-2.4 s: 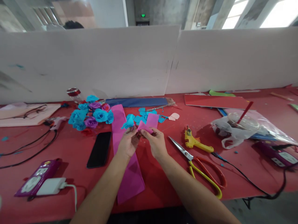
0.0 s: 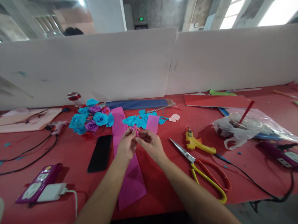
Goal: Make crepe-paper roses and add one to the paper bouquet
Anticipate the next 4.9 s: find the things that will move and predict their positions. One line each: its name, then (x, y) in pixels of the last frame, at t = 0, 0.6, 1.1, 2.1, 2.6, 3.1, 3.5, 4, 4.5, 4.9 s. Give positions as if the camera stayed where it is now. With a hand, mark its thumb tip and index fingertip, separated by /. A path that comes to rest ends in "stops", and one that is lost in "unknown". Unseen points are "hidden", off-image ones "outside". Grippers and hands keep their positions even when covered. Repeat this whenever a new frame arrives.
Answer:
left hand: (138, 130)/(135, 130) (137, 129)/(135, 131) (139, 130)/(138, 130) (139, 131)/(135, 130) (139, 131)/(135, 130) (137, 129)/(135, 130) (140, 131)/(137, 131) (140, 130)/(139, 129) (139, 130)/(139, 134) (140, 131)/(141, 131)

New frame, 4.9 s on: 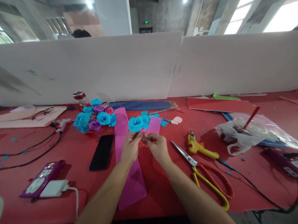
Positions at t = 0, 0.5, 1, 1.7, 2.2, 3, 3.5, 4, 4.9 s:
blue crepe-paper rose: (138, 124) (142, 128) (147, 130) (141, 124) (141, 123) (147, 127) (140, 123) (143, 127) (144, 124)
left hand: (143, 132)/(144, 133) (144, 134)/(145, 135) (146, 135)/(147, 136) (144, 132)/(145, 133) (142, 131)/(143, 138) (146, 134)/(148, 136) (143, 133)/(145, 133) (147, 135)/(150, 135) (147, 134)/(148, 134)

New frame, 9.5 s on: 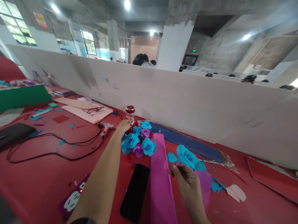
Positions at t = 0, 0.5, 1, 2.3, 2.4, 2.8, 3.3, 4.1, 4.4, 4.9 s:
blue crepe-paper rose: (187, 157) (183, 155) (183, 159) (169, 131) (170, 131) (167, 131) (182, 129) (139, 135) (138, 140) (138, 140)
small magenta crepe-paper piece: (179, 165) (176, 164) (176, 168) (162, 136) (163, 135) (159, 135) (173, 132) hidden hidden hidden
right hand: (172, 165)/(172, 169) (170, 165)/(171, 170) (170, 168)/(169, 172) (156, 134)/(156, 135) (157, 134)/(157, 135) (157, 133)/(157, 135) (168, 132)/(167, 134) (145, 137)/(144, 134) (148, 138)/(143, 127) (146, 133)/(145, 129)

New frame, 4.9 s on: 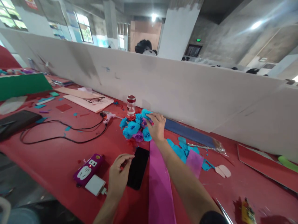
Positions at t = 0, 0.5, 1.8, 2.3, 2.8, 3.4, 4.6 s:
red crepe-paper rose: (132, 143) (132, 143) (132, 143) (133, 143) (134, 143) (137, 147) (144, 123)
left hand: (131, 159)/(134, 157) (132, 158)/(135, 157) (131, 145)/(129, 138) (134, 145)/(131, 141) (135, 143)/(134, 139) (135, 135)/(133, 135) (134, 140)/(131, 136)
right hand: (147, 119)/(146, 115) (146, 126)/(145, 122) (149, 141)/(148, 131) (149, 147)/(146, 141) (137, 148)/(138, 137) (138, 152)/(138, 143) (143, 126)/(145, 126)

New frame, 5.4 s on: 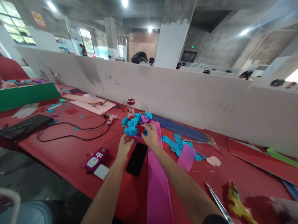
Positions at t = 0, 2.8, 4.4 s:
red crepe-paper rose: (141, 129) (130, 121) hidden
left hand: (133, 139)/(128, 134) (136, 126)/(135, 123) (131, 121)/(134, 122)
right hand: (143, 132)/(142, 125) (155, 123)/(153, 124) (153, 128)/(153, 125)

